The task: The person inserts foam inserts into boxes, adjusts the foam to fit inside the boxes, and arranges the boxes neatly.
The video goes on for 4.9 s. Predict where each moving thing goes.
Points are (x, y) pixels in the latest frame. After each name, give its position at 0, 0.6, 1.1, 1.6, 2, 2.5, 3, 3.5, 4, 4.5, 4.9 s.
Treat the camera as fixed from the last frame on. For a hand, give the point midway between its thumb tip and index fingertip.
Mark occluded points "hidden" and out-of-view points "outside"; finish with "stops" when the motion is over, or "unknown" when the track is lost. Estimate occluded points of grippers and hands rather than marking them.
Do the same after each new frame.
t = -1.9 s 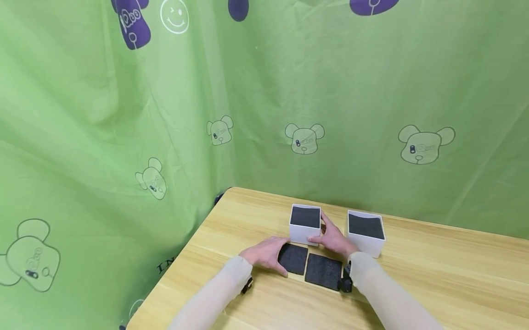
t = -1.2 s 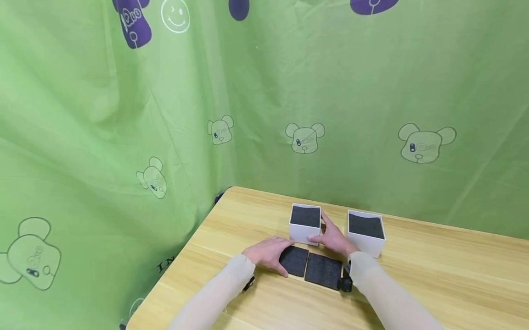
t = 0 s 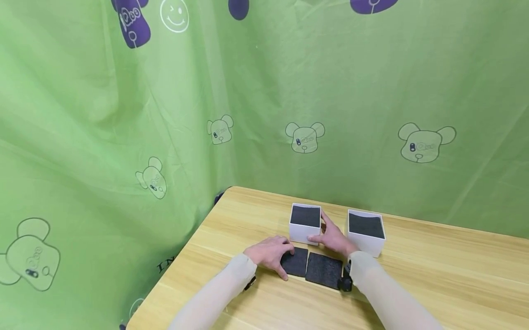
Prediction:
black square foam insert: (293, 261) (294, 262) (292, 259) (293, 256) (295, 246) (296, 232) (297, 222) (300, 217) (304, 216) stops
left hand: (304, 265) (303, 263) (302, 263) (304, 258) (305, 250) (306, 235) (306, 220) (308, 215) (314, 213) stops

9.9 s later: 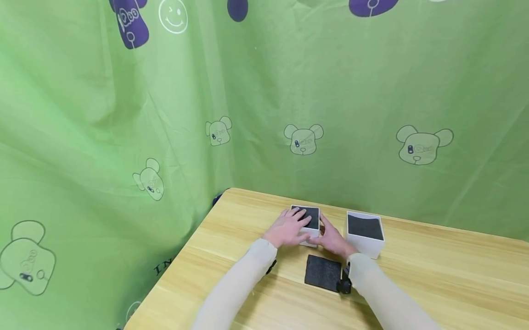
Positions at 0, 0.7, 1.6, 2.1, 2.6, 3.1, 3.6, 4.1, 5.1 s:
left hand: (323, 225) (323, 222) (323, 223) (322, 222) (324, 223) (320, 224) (315, 233) (324, 258) (325, 265)

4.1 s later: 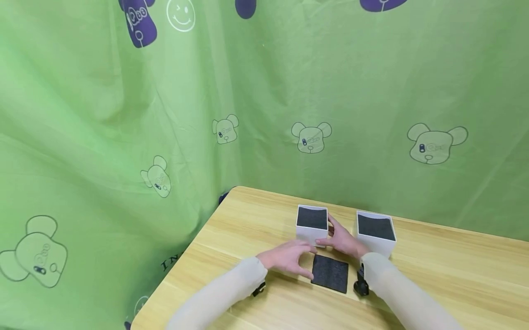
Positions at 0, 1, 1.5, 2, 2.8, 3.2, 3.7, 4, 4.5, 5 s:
black square foam insert: (330, 274) (325, 274) (324, 275) (323, 275) (315, 258) (304, 250) (297, 232) (302, 225) (310, 222) (313, 219)
left hand: (328, 262) (329, 269) (332, 271) (332, 271) (322, 257) (312, 249) (305, 234) (309, 228) (317, 221) (322, 218)

